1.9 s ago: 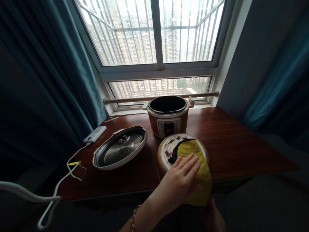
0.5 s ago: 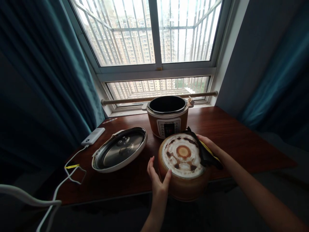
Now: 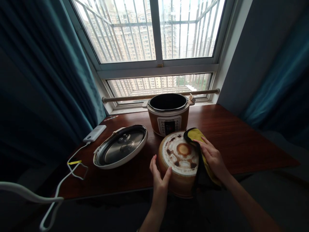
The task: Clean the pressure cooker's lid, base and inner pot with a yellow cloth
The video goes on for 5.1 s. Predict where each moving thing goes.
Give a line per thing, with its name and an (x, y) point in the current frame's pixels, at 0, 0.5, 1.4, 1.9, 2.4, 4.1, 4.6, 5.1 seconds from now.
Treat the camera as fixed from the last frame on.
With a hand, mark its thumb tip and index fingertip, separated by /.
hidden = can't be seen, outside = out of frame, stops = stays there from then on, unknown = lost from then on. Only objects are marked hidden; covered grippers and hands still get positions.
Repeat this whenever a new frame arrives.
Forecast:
yellow cloth with black trim: (201, 158) (170, 159) (202, 158) (179, 166) (200, 152) (184, 169) (193, 167) (202, 193)
right hand: (202, 147)/(195, 141) (165, 176)/(159, 164) (199, 157)/(192, 150) (165, 175)/(156, 158) (192, 136)/(190, 134) (167, 193)/(164, 189) (191, 196)/(181, 183) outside/(190, 223)

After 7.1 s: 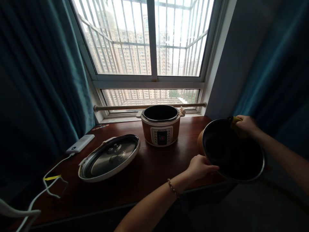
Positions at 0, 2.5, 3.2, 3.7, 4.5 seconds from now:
yellow cloth with black trim: (236, 123) (156, 155) (136, 158) (137, 180) (130, 194)
copper-coloured inner pot: (231, 151) (225, 154) stops
round pressure cooker lid: (110, 157) (110, 157) (110, 162) (112, 174) (114, 175)
left hand: (220, 169)/(216, 170) (117, 194)/(118, 191) (98, 186)/(96, 184) (86, 204)/(89, 204) (95, 208)/(89, 212)
right hand: (236, 125)/(234, 123) (165, 151)/(160, 149) (133, 159)/(134, 157) (135, 181)/(135, 177) (135, 181)/(135, 180)

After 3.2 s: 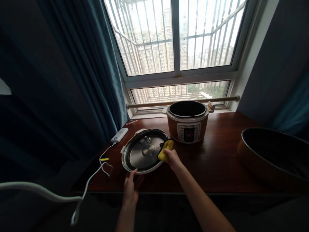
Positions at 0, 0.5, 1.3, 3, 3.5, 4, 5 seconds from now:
yellow cloth with black trim: (165, 151) (169, 171) (164, 183) (163, 159) (152, 165) (150, 170) (142, 187)
round pressure cooker lid: (146, 151) (149, 162) (150, 164) (149, 167) (150, 166) (150, 165) (151, 163)
left hand: (137, 170)/(135, 169) (131, 183)/(131, 183) (138, 188)/(133, 189) (143, 195)/(134, 194) (141, 192)/(132, 190) (139, 188)/(131, 189) (137, 186)/(129, 187)
right hand: (163, 151)/(164, 150) (167, 171)/(167, 168) (169, 172)/(167, 171) (163, 162)/(164, 164) (150, 164)/(152, 165) unknown

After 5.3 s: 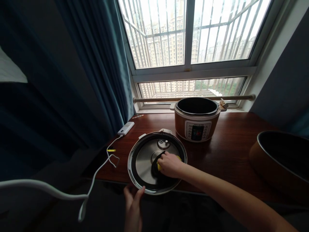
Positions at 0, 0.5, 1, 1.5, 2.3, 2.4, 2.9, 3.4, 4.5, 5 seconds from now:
yellow cloth with black trim: (160, 165) (146, 155) (153, 142) (139, 175) (170, 144) (163, 137) (163, 132) (169, 157) (155, 172) (162, 172)
round pressure cooker lid: (157, 162) (157, 161) (157, 161) (156, 161) (157, 161) (158, 161) (158, 161) (158, 159) (159, 158) (163, 158)
left hand: (143, 184)/(135, 182) (142, 183)/(135, 180) (143, 182)/(135, 179) (141, 182)/(134, 178) (143, 181)/(135, 179) (143, 181)/(135, 179) (141, 180)/(134, 178) (143, 179)/(135, 177) (134, 181)/(137, 179) (149, 174)/(148, 170)
right hand: (161, 169)/(161, 164) (150, 170)/(144, 163) (153, 138)/(150, 137) (142, 176)/(143, 175) (168, 147)/(171, 144) (161, 140)/(163, 138) (165, 141)/(164, 141) (173, 163)/(173, 163) (158, 186)/(158, 183) (163, 188)/(164, 185)

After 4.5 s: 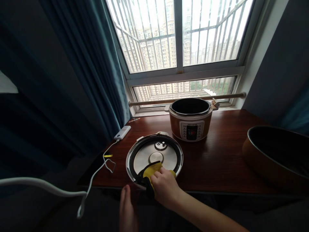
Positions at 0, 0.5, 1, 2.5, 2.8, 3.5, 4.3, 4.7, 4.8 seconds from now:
yellow cloth with black trim: (151, 174) (157, 173) (158, 169) (191, 177) (200, 173) (185, 145) (169, 146) (159, 138) (163, 137)
left hand: (130, 185)/(134, 182) (145, 176)/(144, 173) unknown
right hand: (154, 188)/(154, 185) (158, 189)/(160, 186) (153, 187)/(155, 178) (202, 171)/(192, 170) (213, 170)/(204, 168) (180, 157)/(180, 147) (170, 156)/(168, 151) (161, 143)/(160, 140) (163, 140)/(163, 140)

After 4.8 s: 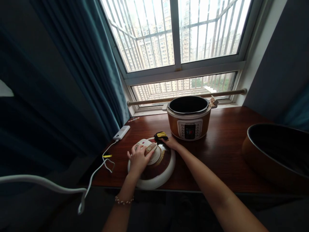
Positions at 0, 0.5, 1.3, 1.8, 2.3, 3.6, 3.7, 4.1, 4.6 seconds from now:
yellow cloth with black trim: (161, 137) (164, 168) (143, 181) (131, 177) (144, 133) (155, 151) (155, 150) (151, 146) (157, 152)
left hand: (153, 151)/(148, 149) (153, 151)/(148, 149) (142, 192)/(138, 180) (136, 174)/(130, 168) (143, 130)/(143, 134) (156, 149)/(157, 141) (155, 146)/(156, 143) (149, 142)/(150, 142) (160, 147)/(157, 140)
right hand: (161, 140)/(161, 139) (161, 188)/(158, 174) (140, 165)/(138, 164) (141, 159)/(141, 151) (141, 159)/(141, 151) (171, 147)/(168, 147) (172, 151)/(169, 151) (181, 161)/(178, 161) (191, 166)/(188, 167)

